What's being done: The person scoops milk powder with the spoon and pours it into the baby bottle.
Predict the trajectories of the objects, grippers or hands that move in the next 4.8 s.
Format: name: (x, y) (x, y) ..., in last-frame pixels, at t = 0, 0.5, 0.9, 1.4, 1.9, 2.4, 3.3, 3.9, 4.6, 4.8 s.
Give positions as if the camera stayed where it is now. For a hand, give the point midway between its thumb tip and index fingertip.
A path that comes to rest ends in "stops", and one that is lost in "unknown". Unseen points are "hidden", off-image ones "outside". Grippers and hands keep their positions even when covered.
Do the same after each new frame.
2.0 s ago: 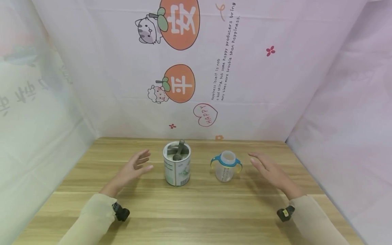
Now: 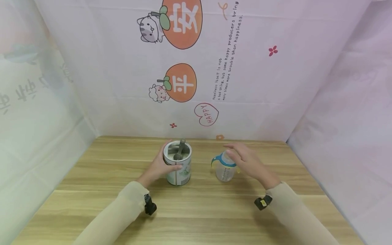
right hand: (229, 149) (211, 147) (201, 143) (189, 142) (184, 142) (182, 147) (182, 153) (183, 152) (185, 148) (187, 145)

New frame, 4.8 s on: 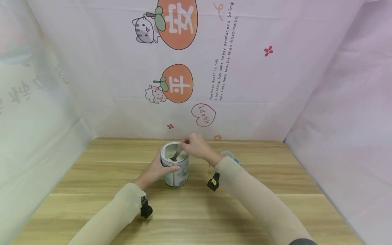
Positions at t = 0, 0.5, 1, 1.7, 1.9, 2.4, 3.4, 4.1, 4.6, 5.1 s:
metal measuring spoon: (177, 154) (179, 152) (181, 150) (182, 149) (183, 149) (183, 148) (190, 142) (200, 140) (215, 140) (228, 142)
right hand: (184, 146) (189, 145) (191, 142) (193, 141) (193, 141) (194, 139) (203, 133) (212, 132) (227, 133) (242, 137)

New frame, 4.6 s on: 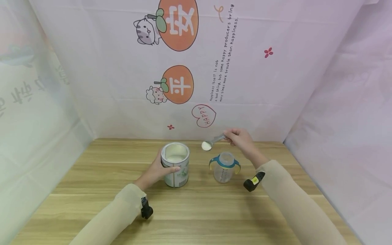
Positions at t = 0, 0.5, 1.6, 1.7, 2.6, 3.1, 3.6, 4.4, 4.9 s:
metal measuring spoon: (215, 140) (229, 143) (237, 148) (237, 149) (235, 152) (233, 153) stops
right hand: (227, 134) (242, 137) (251, 142) (251, 143) (247, 146) (243, 150) (240, 153) (238, 155) (237, 157)

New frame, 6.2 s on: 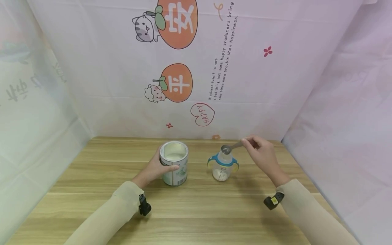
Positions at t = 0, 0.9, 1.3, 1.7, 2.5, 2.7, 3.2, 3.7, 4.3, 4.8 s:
metal measuring spoon: (233, 146) (227, 141) (219, 141) (210, 140) (191, 141) (187, 143) (182, 146) (180, 150) (179, 154) (179, 157)
right hand: (247, 142) (242, 136) (234, 135) (224, 135) (204, 136) (199, 136) (193, 139) (187, 143) (182, 149) (181, 154)

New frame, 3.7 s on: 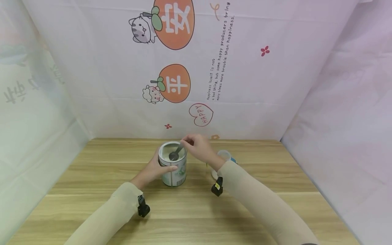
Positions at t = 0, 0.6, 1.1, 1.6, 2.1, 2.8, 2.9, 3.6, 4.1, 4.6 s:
right hand: (185, 143) (181, 149) (179, 155) (180, 154) (181, 150) (188, 145) (188, 145) (192, 142) stops

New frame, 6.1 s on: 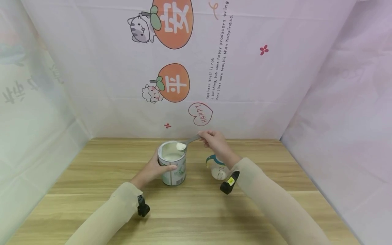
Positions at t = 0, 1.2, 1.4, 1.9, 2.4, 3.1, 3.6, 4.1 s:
metal measuring spoon: (189, 141) (215, 141) (219, 141) (228, 143) (231, 145) (232, 148) (231, 150) (229, 151)
right hand: (202, 135) (228, 136) (232, 136) (241, 138) (245, 139) (244, 142) (243, 143) (239, 145)

